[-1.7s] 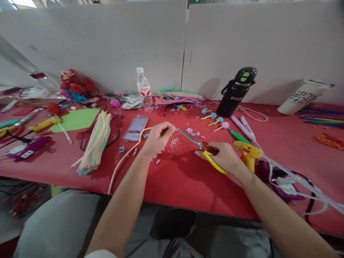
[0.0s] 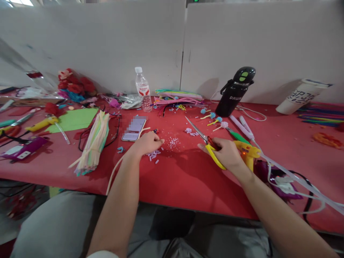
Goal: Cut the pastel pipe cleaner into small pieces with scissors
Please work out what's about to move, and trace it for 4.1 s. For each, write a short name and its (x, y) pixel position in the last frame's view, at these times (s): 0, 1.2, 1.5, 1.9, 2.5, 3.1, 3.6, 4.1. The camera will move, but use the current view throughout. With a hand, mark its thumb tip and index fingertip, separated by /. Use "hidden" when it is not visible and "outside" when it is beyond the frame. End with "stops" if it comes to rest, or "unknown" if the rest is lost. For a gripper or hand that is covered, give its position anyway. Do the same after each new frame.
yellow-handled scissors: (209, 143) (210, 140) (209, 139) (210, 140) (203, 147) stops
small lilac pipe cleaner piece: hidden hidden hidden (185, 125) (172, 128) (174, 130) stops
left hand: (164, 140)/(154, 146) (187, 130)/(188, 128) (187, 130)/(188, 129) (184, 126)/(185, 126) (172, 127)/(171, 132) stops
right hand: (202, 147)/(219, 151) (204, 142)/(219, 148) (204, 142)/(219, 148) (203, 143)/(219, 148) (197, 152)/(212, 153) stops

